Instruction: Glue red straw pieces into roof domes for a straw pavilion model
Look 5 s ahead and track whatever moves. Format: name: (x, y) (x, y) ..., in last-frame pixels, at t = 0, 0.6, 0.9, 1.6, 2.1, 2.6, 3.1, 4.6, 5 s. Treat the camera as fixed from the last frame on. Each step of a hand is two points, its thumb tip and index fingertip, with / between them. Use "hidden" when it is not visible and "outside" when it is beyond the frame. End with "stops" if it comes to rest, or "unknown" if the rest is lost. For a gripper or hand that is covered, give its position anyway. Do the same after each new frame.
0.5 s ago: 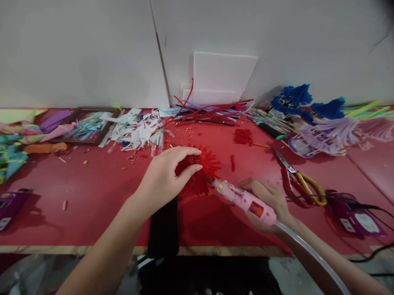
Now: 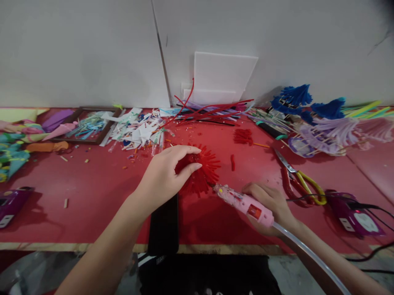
pink hot glue gun: (239, 191) (233, 184) stops
short red straw piece: (233, 162) (231, 153) (230, 149) (231, 168) (233, 198) (220, 196) (228, 176) (219, 170) (211, 173)
left hand: (198, 164)/(199, 152) (198, 163)/(200, 152) (194, 160)/(200, 151) (208, 173)/(214, 180) (199, 190)/(204, 198) (201, 198)/(203, 204) (188, 171)/(187, 149) (195, 168)/(200, 155) (195, 168)/(200, 155)

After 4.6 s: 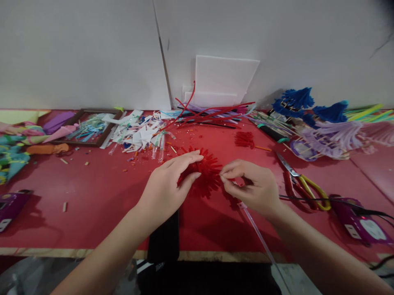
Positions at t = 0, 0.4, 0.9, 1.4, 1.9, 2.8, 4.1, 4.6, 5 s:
short red straw piece: (222, 176) (214, 179) (211, 189) hidden hidden hidden hidden hidden hidden
left hand: (196, 172)/(201, 159) (196, 172)/(202, 159) (198, 175)/(201, 159) (198, 174)/(201, 159) (197, 171)/(201, 160) (197, 168)/(197, 148) (143, 140)/(148, 169) (184, 179)/(191, 150) (189, 177)/(193, 154)
right hand: (225, 179)/(226, 185) (220, 186)/(217, 192) (219, 194)/(213, 195) (215, 196)/(212, 195) (213, 196)/(210, 193) (245, 180)/(239, 177) (257, 200)/(242, 184) (255, 196)/(242, 184) (256, 192)/(243, 178)

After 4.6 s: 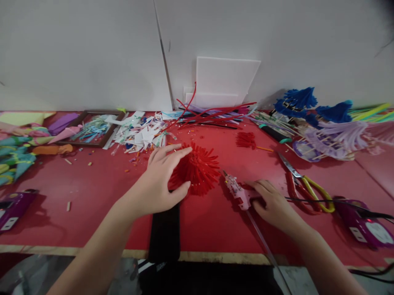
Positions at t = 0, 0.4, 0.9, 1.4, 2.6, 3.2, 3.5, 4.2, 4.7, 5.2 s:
pink hot glue gun: (238, 192) (243, 185) (264, 173) hidden (251, 224) (241, 195) stops
red straw roof dome: (195, 168) (197, 169) (199, 170) stops
short red straw piece: hidden hidden hidden hidden hidden hidden hidden (240, 140) (211, 179) (212, 207)
left hand: (185, 180)/(192, 151) (189, 178)/(194, 155) (192, 179)/(193, 156) (196, 174)/(193, 156) (197, 173)/(193, 157) (195, 174)/(192, 158) (185, 166)/(188, 159) (183, 166)/(182, 179) (205, 181)/(208, 180) (200, 195)/(200, 204)
right hand: (257, 197)/(244, 184) (258, 193)/(244, 179) (259, 177)/(257, 177) (252, 211)/(247, 201) (245, 213)/(245, 211) (262, 199)/(246, 185) (253, 158)/(247, 154) (244, 141)/(236, 140) (215, 183)/(211, 183) (218, 217)/(218, 215)

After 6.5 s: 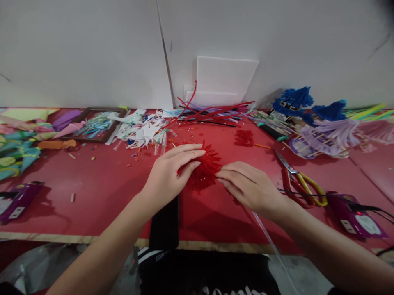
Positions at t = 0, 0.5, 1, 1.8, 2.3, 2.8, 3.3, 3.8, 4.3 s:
red straw roof dome: (201, 167) (201, 167) (201, 167) (201, 167) (201, 167) (201, 167) (200, 167) (198, 163) (192, 160)
left hand: (197, 162)/(205, 153) (198, 162)/(206, 155) (197, 162)/(206, 155) (199, 162)/(207, 155) (199, 163)/(207, 155) (199, 163)/(207, 154) (200, 163)/(207, 155) (198, 159)/(196, 144) (194, 155)/(193, 140)
right hand: (222, 179)/(215, 177) (222, 181)/(214, 180) (217, 179)/(211, 179) (215, 189)/(209, 184) (215, 189)/(213, 192) (217, 187)/(216, 191) (214, 189)/(213, 191) (227, 183)/(218, 181) (247, 174)/(239, 169)

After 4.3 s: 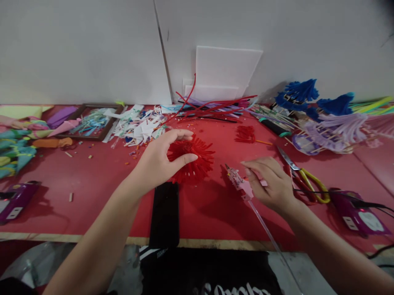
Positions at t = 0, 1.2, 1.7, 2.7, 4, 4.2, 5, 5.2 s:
pink hot glue gun: (240, 184) (261, 186) (244, 190) (247, 198) (240, 178) stops
short red straw piece: hidden hidden hidden hidden (248, 147) (262, 145) (208, 168) (210, 169)
left hand: (194, 154)/(192, 137) (201, 155)/(199, 141) (200, 155)/(199, 142) (200, 156)/(198, 144) (189, 148)/(198, 144) (176, 145)/(189, 144) (204, 170)/(205, 174) (205, 168)/(203, 175)
right hand: (249, 172)/(240, 167) (249, 190)/(242, 179) (241, 190)/(239, 186) (249, 195)/(244, 188) (254, 146)/(249, 147) (257, 152)/(253, 153) (211, 169)/(209, 173) (208, 173)/(210, 172)

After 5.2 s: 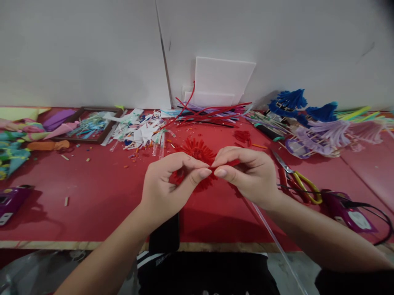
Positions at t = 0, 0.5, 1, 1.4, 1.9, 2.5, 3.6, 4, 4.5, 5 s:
pink hot glue gun: (240, 178) (240, 178) (240, 178) (240, 178) (240, 178) (240, 178) (240, 178) (241, 179) (278, 135) (258, 154)
short red straw piece: (212, 169) (215, 202) (216, 177) (213, 173) hidden hidden hidden hidden hidden hidden
left hand: (208, 168)/(206, 175) (207, 192)/(208, 205) (194, 162)/(195, 146) (200, 164)/(200, 148) (203, 165)/(199, 151) (201, 163)/(198, 150) (148, 122)/(153, 149) (118, 135)/(136, 162) (116, 156)/(131, 184) (130, 161)/(139, 184)
right hand: (211, 172)/(212, 172) (225, 218)/(225, 211) (224, 179)/(218, 179) (220, 176)/(216, 176) (218, 181)/(219, 186) (217, 184)/(216, 185) (257, 176)/(252, 169) (258, 188)/(250, 175) (260, 160)/(263, 163) (266, 166)/(260, 158)

